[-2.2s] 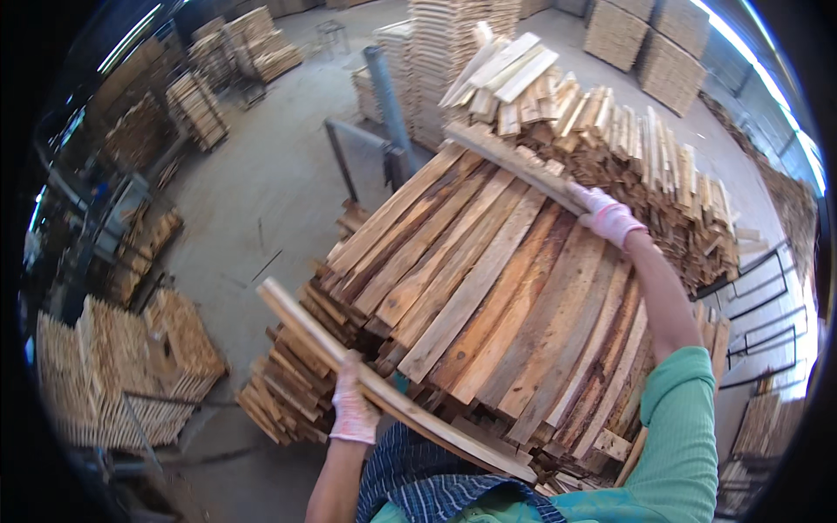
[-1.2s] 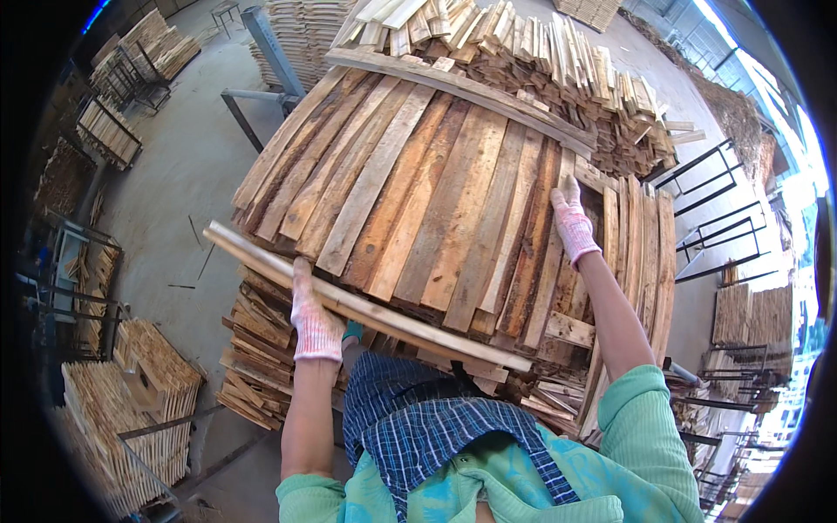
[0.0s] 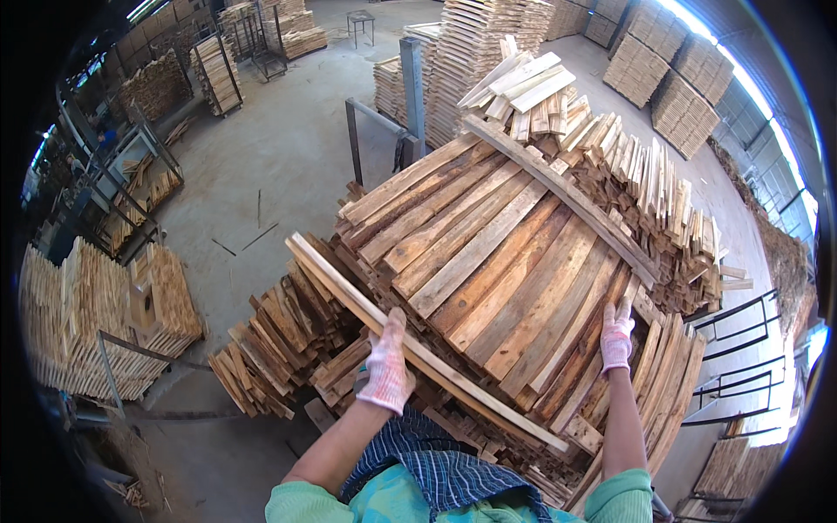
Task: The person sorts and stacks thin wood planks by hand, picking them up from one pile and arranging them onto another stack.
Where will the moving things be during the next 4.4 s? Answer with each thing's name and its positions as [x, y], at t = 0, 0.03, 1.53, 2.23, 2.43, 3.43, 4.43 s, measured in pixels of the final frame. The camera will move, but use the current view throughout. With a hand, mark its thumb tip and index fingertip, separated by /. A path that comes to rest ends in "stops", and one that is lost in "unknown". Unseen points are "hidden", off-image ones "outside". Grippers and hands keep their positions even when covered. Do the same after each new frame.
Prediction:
wide pale wood slat: [418, 356] [420, 346] [392, 360] [453, 266] [476, 273] [520, 306] [520, 306]
left hand: [399, 309]/[397, 317] [398, 301]/[393, 313] [357, 280]/[372, 300] [452, 284]/[475, 249] [438, 274]/[475, 249] [648, 417]/[633, 366] [643, 380]/[627, 346]
right hand: [609, 305]/[629, 297] [609, 305]/[629, 297] [524, 360]/[527, 324] [542, 362]/[534, 333] [552, 359]/[536, 331] [658, 423]/[673, 424] [676, 407]/[676, 411]

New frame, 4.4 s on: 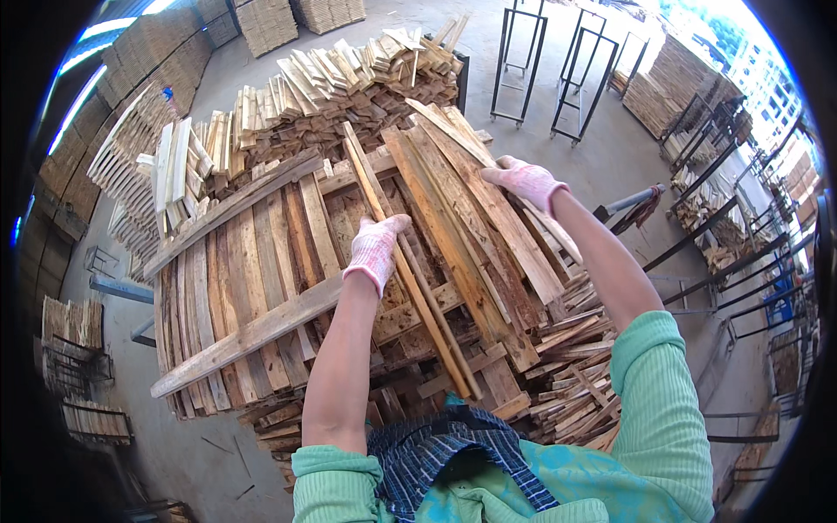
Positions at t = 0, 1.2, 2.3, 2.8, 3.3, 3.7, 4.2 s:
thin dark warped slat: [396, 261] [220, 304] [175, 324] stops
light tan slats: [405, 261] [230, 301] [223, 290] stops
orange-tan slat: [412, 261] [240, 291] [267, 286] hidden hidden hidden hidden
orange plank with dark end: hidden hidden [396, 237] [392, 249] [351, 272] [344, 268] [344, 268]
broad tan plank: hidden hidden hidden [485, 229] [463, 223] [374, 243] [361, 242]
cream plank: hidden hidden hidden [504, 216] [483, 211] [388, 228] [382, 226]
left hand: [396, 220]/[362, 218] [239, 274]/[206, 250] [266, 208]/[244, 204] [394, 218]/[362, 187] [354, 228]/[330, 202] [325, 211]/[317, 205] [351, 221]/[332, 208]
right hand: [475, 173]/[492, 168] [495, 177]/[501, 176] [447, 188]/[438, 202] [493, 205]/[477, 211] [471, 214]/[478, 200] [364, 238]/[398, 209] [360, 232]/[393, 210]

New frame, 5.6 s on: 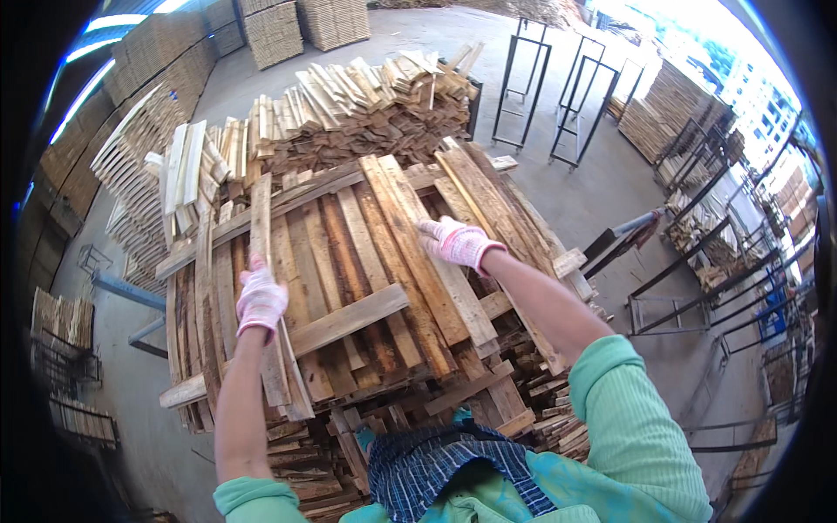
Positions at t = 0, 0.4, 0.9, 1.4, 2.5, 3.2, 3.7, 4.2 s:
light tan slats: [265, 298] [262, 294] [268, 290] [268, 290] [268, 290] [269, 281] [269, 307] [322, 267]
speckled yellow plank: [497, 275] [497, 275] [504, 277] [492, 237] [456, 253] stops
reddish-brown plank: hidden [522, 252] [535, 228] [552, 229] [509, 234] [483, 247] stops
narrow pale-edged slat: hidden hidden hidden hidden [538, 204] [553, 218] [543, 218] [491, 232]
left hand: [276, 284]/[247, 257] [277, 285]/[247, 255] [506, 259]/[483, 232] [497, 203]/[468, 171] [464, 226]/[435, 204] [269, 279]/[248, 253] [289, 307]/[253, 279] [331, 277]/[305, 241]
right hand: [423, 239]/[422, 225] [498, 235]/[517, 199] [524, 220]/[532, 195] [541, 222]/[552, 196] [484, 223]/[498, 196] [539, 213]/[545, 192] [542, 226]/[545, 202] [482, 232]/[478, 211]

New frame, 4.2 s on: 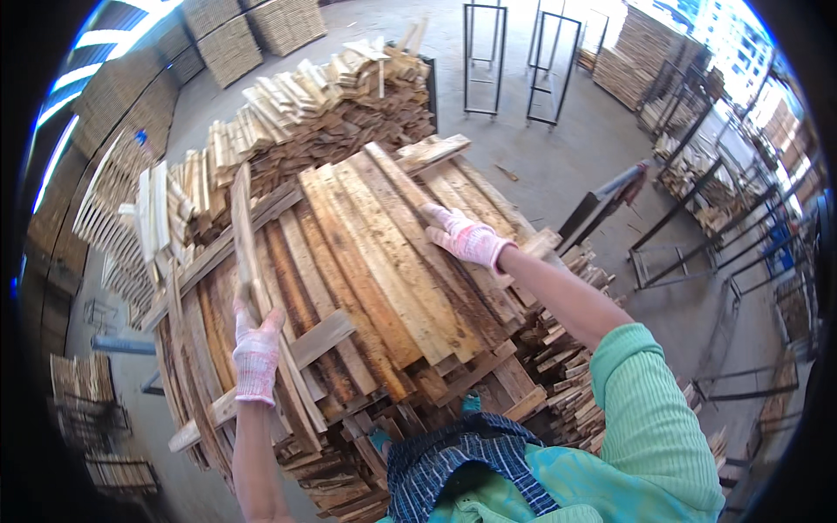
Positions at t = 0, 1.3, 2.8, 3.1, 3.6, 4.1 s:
light tan slats: [262, 307] [463, 230] hidden hidden hidden hidden
left hand: [279, 311]/[250, 279] [438, 245]/[418, 219] [423, 152]/[415, 136] [408, 149]/[401, 135] [405, 143]/[403, 125] [629, 265]/[630, 258]
right hand: [430, 231]/[426, 207] [443, 204]/[454, 192] [602, 415]/[603, 414] [580, 425]/[576, 428] [578, 442]/[571, 445] [581, 471]/[575, 473]

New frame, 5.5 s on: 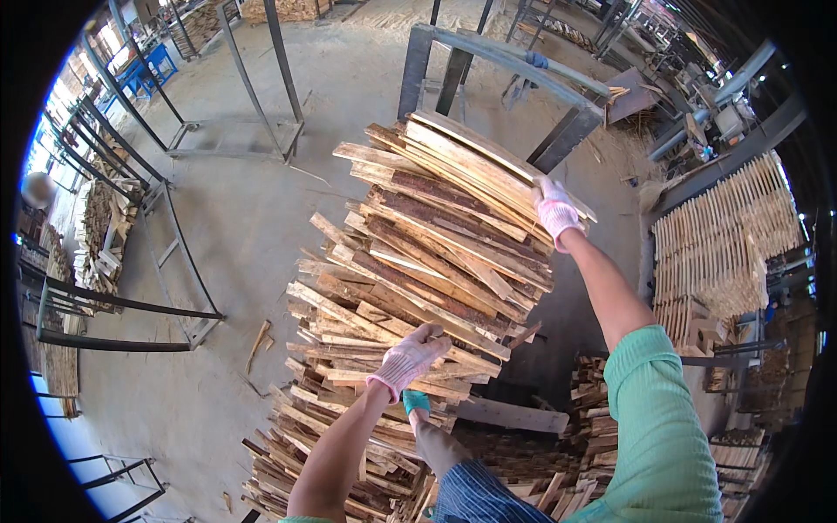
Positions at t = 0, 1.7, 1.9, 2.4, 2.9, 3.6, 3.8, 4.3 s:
bundle of mixed wood planks: [477, 177] [475, 214] [461, 229] [464, 252] [451, 291] [418, 445] [400, 484] outside
left hand: [447, 342]/[439, 331] [497, 215]/[449, 235] [475, 239]/[436, 250] [464, 260]/[437, 267] [452, 307]/[429, 305] [411, 461]/[419, 444] [399, 502]/[409, 483] outside
right hand: [533, 187]/[532, 177] [526, 212]/[531, 205] [492, 218]/[498, 210] [497, 244]/[508, 232] [509, 265]/[493, 255] [423, 423]/[430, 413] [395, 479]/[403, 438] outside

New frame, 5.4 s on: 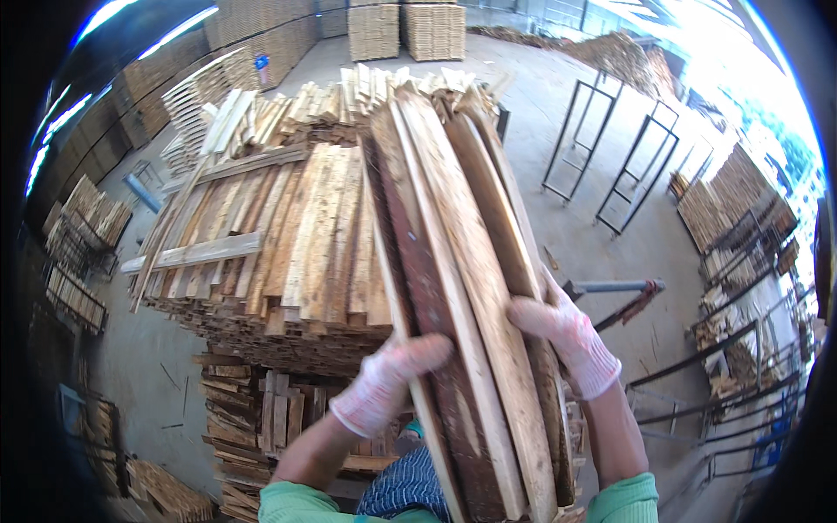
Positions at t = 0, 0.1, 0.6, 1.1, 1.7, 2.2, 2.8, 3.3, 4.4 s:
bundle of mixed wood planks: [464, 307] [385, 263] [219, 227] [221, 243] [219, 240] [213, 220] stops
orange-brown slat: hidden hidden [348, 158] [348, 158] [348, 158] [360, 168] [339, 225] [328, 230] [425, 245]
rough brown planks: hidden hidden hidden [269, 196] [458, 200] [472, 222] [466, 223] [444, 230] [458, 239]
left hand: [445, 341]/[467, 314] [341, 277]/[385, 266] [212, 191]/[201, 197] [213, 225]/[194, 214] [204, 225]/[186, 210] [365, 186]/[390, 165] [330, 240]/[355, 231] [345, 225]/[341, 204] [434, 236]/[430, 221]
right hand: [513, 311]/[511, 259] [423, 241]/[432, 206] [235, 196]/[265, 205] [247, 170]/[262, 171] [429, 179]/[455, 168] [446, 197]/[478, 184] [453, 193]/[480, 179] [420, 189]/[454, 183] [431, 206]/[463, 203]

